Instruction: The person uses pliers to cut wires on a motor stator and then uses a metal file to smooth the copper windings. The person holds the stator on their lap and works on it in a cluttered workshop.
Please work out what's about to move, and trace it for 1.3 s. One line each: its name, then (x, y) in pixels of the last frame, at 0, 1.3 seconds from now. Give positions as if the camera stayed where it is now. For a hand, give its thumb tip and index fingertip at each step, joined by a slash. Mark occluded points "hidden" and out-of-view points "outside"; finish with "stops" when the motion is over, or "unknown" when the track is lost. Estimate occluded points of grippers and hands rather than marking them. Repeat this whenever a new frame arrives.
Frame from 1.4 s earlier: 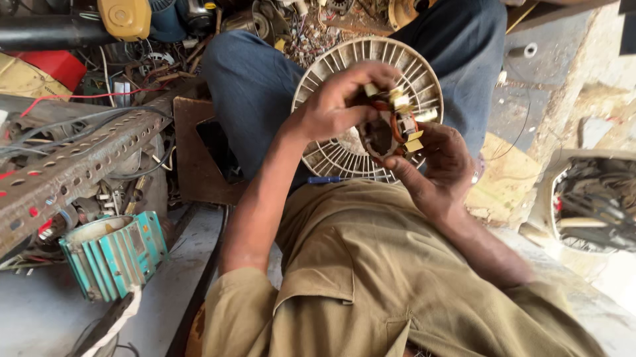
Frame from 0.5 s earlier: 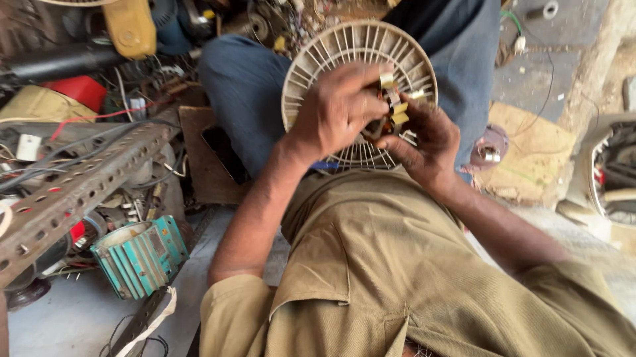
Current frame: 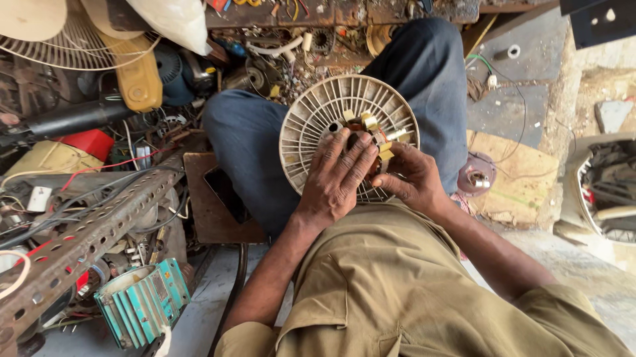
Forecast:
left hand: (354, 169)/(371, 149) (277, 140)/(277, 133)

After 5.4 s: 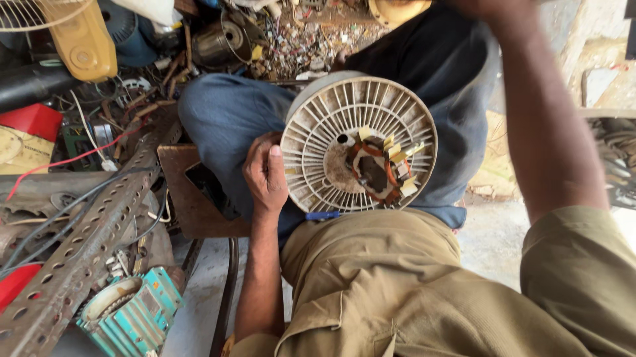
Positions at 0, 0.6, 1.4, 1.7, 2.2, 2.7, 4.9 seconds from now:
white ribbed plastic spool: (359, 147) (361, 153) (336, 148) (343, 136) (341, 128) (330, 137) (337, 162)
left hand: (275, 150)/(284, 140) (279, 154)/(283, 140) (319, 44)/(318, 40) (325, 36)/(324, 32) (322, 46)/(322, 42) (309, 57)/(311, 50) (314, 82)/(304, 79)

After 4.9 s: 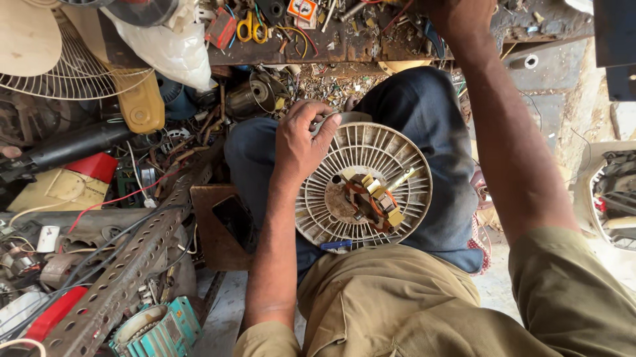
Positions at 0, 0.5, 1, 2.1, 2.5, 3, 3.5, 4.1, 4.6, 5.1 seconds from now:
motor stator with copper windings: (372, 202) (372, 202) (372, 202) (380, 216) (381, 209) (388, 215) stops
orange-handled scissors: hidden hidden (500, 57) (435, 228) (423, 233) (466, 219) (419, 221) (402, 217) (395, 219) (422, 217)
left hand: (338, 115)/(329, 113) (337, 116)/(329, 113) (325, 130)/(319, 123) (392, 249)/(376, 216) (390, 240)/(384, 224) (392, 248)/(389, 236) (396, 234)/(395, 231) (391, 236)/(394, 230) (396, 238)/(394, 235) (392, 229)/(396, 224)

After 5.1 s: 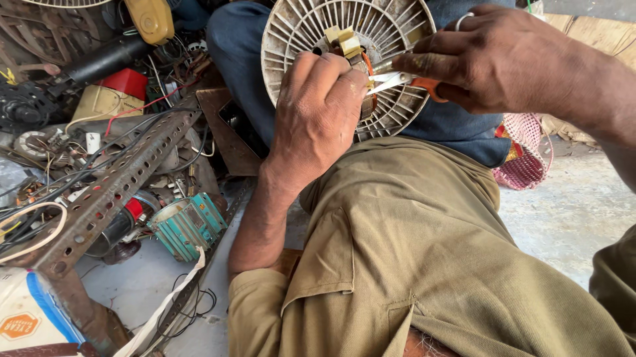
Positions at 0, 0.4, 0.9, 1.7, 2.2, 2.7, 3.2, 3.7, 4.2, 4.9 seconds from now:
motor stator with copper windings: (350, 73) (349, 73) (343, 65) (350, 87) (354, 82) (357, 78) (354, 83) (356, 82) (358, 85) (359, 87)
orange-handled scissors: (409, 81) (400, 83) (400, 93) (428, 70) (416, 65) (420, 61) (405, 68) (406, 66) (422, 66) (407, 65)
left hand: (360, 91)/(360, 79) (365, 91)/(365, 80) (384, 94)/(377, 92) (371, 140)/(333, 52) (367, 68)/(378, 24) (363, 56)/(376, 18) (365, 60)/(382, 19) (347, 44)/outside (368, 58)/(373, 12) (374, 54)/(384, 19)
right hand: (436, 100)/(398, 63) (427, 96)/(390, 66) (411, 103)/(390, 74) (446, 90)/(420, 46) (442, 88)/(406, 44) (450, 84)/(411, 40) (428, 85)/(393, 54) (442, 84)/(396, 56) (451, 92)/(407, 62) (432, 89)/(390, 58)

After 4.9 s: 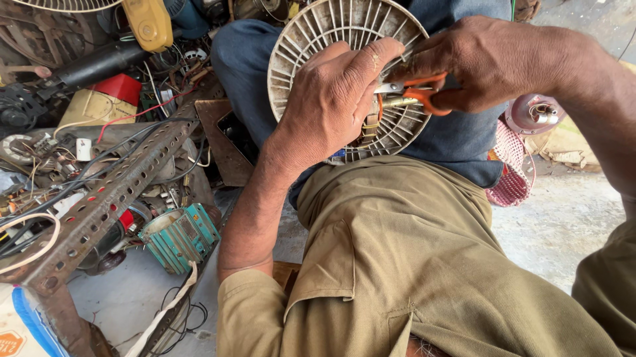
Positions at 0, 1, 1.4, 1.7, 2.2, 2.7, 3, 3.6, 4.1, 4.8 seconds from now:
motor stator with copper windings: (365, 109) (353, 104) (341, 95) (359, 93) (362, 90) (363, 93) (368, 89) (359, 91) (365, 104) (365, 83)
orange-handled scissors: (407, 88) (394, 131) (425, 102) (409, 112) (410, 113) (401, 113) (409, 116) (396, 114) (425, 82) (407, 76)
left hand: (379, 78)/(392, 47) (362, 138)/(336, 82) (369, 124)/(369, 107) (377, 123)/(402, 97) (380, 124)/(406, 97) (383, 117)/(386, 97) (385, 116)/(386, 101) (364, 117)/(349, 99) (367, 76)/(378, 48) (373, 53)/(385, 33)
right hand: (430, 112)/(392, 81) (392, 162)/(387, 109) (434, 114)/(421, 86) (421, 126)/(405, 97) (425, 131)/(399, 102) (438, 119)/(393, 95) (430, 129)/(396, 101) (425, 124)/(394, 97) (449, 109)/(416, 66) (444, 87)/(407, 61)

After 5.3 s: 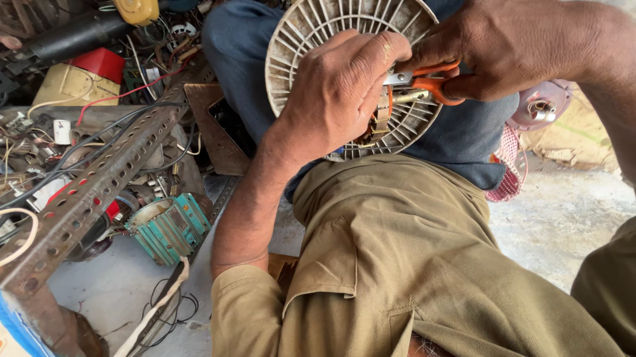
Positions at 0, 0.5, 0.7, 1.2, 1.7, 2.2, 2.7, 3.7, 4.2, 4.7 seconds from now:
motor stator with copper windings: (373, 109) (359, 119) (359, 119) (364, 111) (365, 114) (390, 109) (400, 103) (384, 121) (378, 110) (395, 120)
orange-handled scissors: (414, 79) (410, 80) (445, 55) (414, 109) (438, 118) (432, 123) (426, 121) (454, 93) (416, 117) (444, 124)
left hand: (391, 65)/(404, 50) (376, 64)/(381, 48) (326, 92)/(328, 77) (387, 157)/(351, 99) (378, 148)/(348, 97) (402, 119)/(429, 97) (411, 122)/(435, 100) (366, 133)/(357, 102) (386, 159)/(367, 103) (412, 122)/(447, 97)
right hand: (452, 95)/(415, 64) (442, 101)/(405, 72) (468, 77)/(441, 41) (421, 143)/(406, 94) (432, 138)/(429, 95) (443, 145)/(424, 104) (442, 140)/(423, 108) (459, 121)/(443, 79) (414, 146)/(413, 100) (455, 143)/(436, 106)

